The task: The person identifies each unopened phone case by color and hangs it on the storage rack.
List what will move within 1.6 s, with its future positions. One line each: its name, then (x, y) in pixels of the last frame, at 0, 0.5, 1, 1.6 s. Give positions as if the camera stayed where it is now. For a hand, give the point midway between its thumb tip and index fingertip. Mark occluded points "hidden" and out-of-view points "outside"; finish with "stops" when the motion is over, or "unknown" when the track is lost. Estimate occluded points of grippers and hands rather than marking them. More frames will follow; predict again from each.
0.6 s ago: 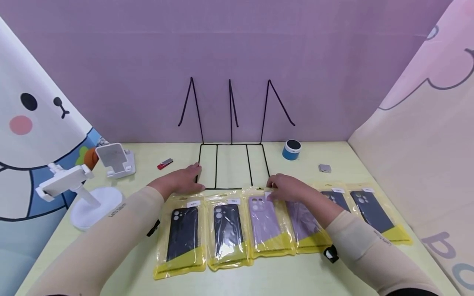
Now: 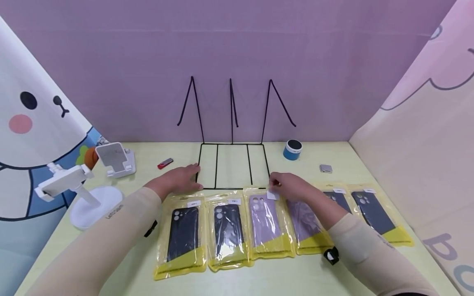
purple phone case in yellow pouch: (267, 220) (269, 215) (278, 175) (289, 153)
right hand: (269, 189) (276, 179) (295, 154) (305, 126)

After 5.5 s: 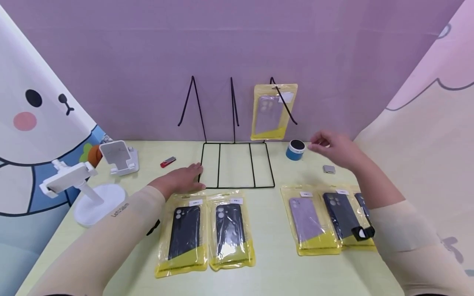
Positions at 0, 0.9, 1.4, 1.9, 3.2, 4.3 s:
purple phone case in yellow pouch: (308, 220) (308, 220) (306, 216) (303, 207) (294, 162) (282, 142)
right hand: (309, 146) (300, 188) (301, 185) (302, 172) (307, 136) (295, 115)

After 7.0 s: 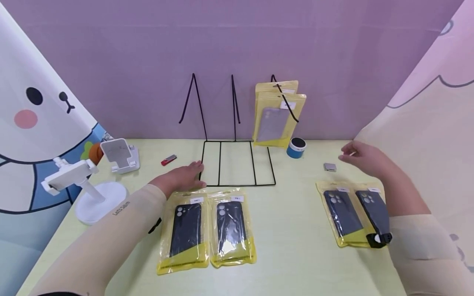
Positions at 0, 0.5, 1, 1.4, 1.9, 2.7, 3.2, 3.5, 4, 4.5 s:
dark blue phone case in yellow pouch: (344, 213) (344, 213) (343, 213) (338, 206) (319, 196) (280, 174) (259, 171) (248, 169) (241, 152) (241, 147)
right hand: (340, 154) (338, 180) (337, 187) (332, 175) (322, 163) (294, 157) (271, 151) (259, 144) (248, 126) (245, 119)

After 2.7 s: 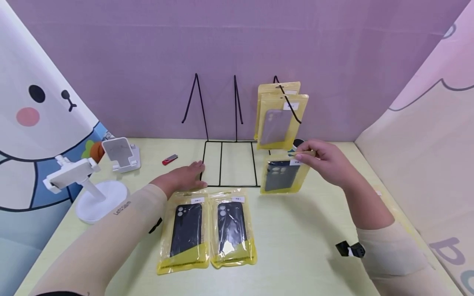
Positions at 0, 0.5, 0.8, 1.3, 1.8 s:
dark blue phone case in yellow pouch: (282, 175) (261, 172) (251, 170) (245, 153) (244, 148)
right hand: (296, 158) (273, 152) (261, 145) (251, 127) (248, 119)

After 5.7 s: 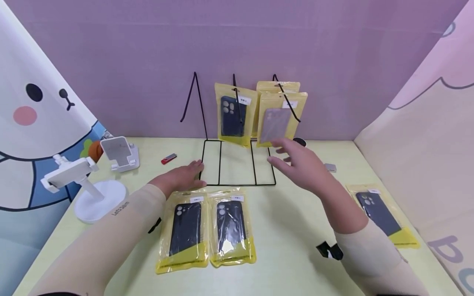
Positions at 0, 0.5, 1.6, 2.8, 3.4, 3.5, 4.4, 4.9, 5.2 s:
dark blue phone case in yellow pouch: (380, 215) hidden (377, 214) (358, 211) (343, 203) (339, 202) (286, 176) (260, 173) (248, 163)
right hand: (268, 151) (314, 163) (373, 184) (347, 175) (331, 168) (328, 167) (299, 153) (273, 147) (264, 137)

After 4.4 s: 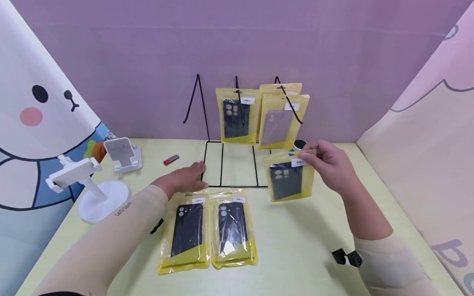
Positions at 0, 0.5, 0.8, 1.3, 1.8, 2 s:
dark blue phone case in yellow pouch: (288, 178) (264, 174) (251, 164) (244, 153) (242, 143) (239, 138)
right hand: (301, 155) (275, 149) (266, 139) (256, 124) (251, 116) (250, 112)

